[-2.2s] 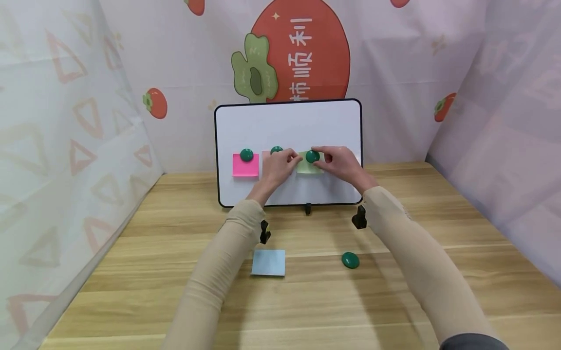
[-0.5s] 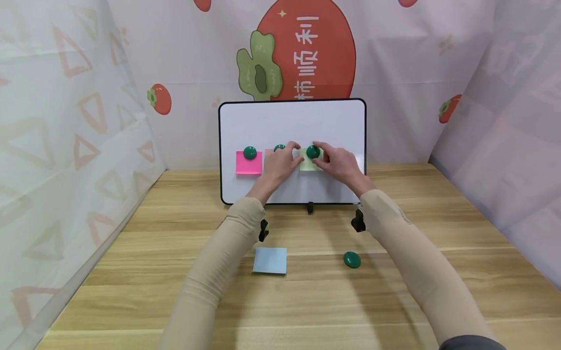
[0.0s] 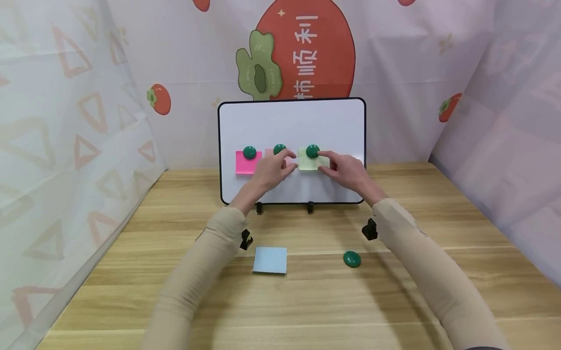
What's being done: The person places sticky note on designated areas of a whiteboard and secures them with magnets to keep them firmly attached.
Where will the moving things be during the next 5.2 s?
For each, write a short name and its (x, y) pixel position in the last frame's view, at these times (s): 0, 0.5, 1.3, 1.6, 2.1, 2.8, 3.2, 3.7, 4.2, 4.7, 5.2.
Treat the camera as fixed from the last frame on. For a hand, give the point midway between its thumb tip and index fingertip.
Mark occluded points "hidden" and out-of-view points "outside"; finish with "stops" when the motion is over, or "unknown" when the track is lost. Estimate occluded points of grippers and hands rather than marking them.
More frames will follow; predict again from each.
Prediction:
light blue sticky note: (270, 260) (270, 260) (270, 260) (270, 260) (270, 260) (271, 255) (270, 255) (271, 253) (273, 247) (280, 237) (282, 239)
left hand: (296, 162) (284, 179) (270, 210) (265, 224) (262, 252) (262, 254) (258, 254) (253, 254) (254, 253) (261, 242) (262, 241)
right hand: (319, 161) (324, 177) (329, 204) (329, 212) (334, 238) (341, 251) (347, 258) stops

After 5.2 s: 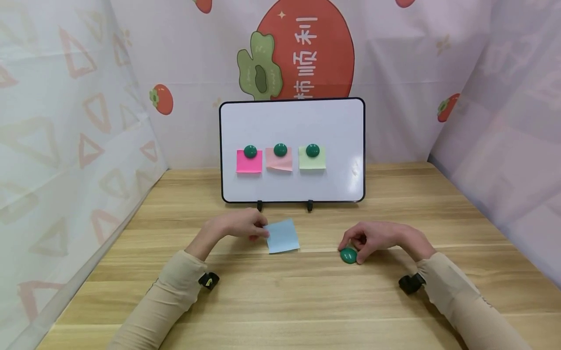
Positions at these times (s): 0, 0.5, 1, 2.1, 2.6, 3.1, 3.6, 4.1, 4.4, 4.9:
light blue sticky note: (282, 236) (283, 238) (291, 233) (330, 175) (341, 165) (348, 160) stops
round green magnet: (349, 255) (345, 252) (343, 248) (340, 237) (339, 237) (339, 236) (341, 220) (342, 191) (347, 167) (348, 150)
left hand: (262, 238) (263, 240) (272, 234) (318, 173) (330, 161) (338, 154) stops
right hand: (349, 257) (345, 255) (343, 250) (339, 241) (340, 239) (340, 238) (341, 223) (345, 194) (348, 169) (350, 150)

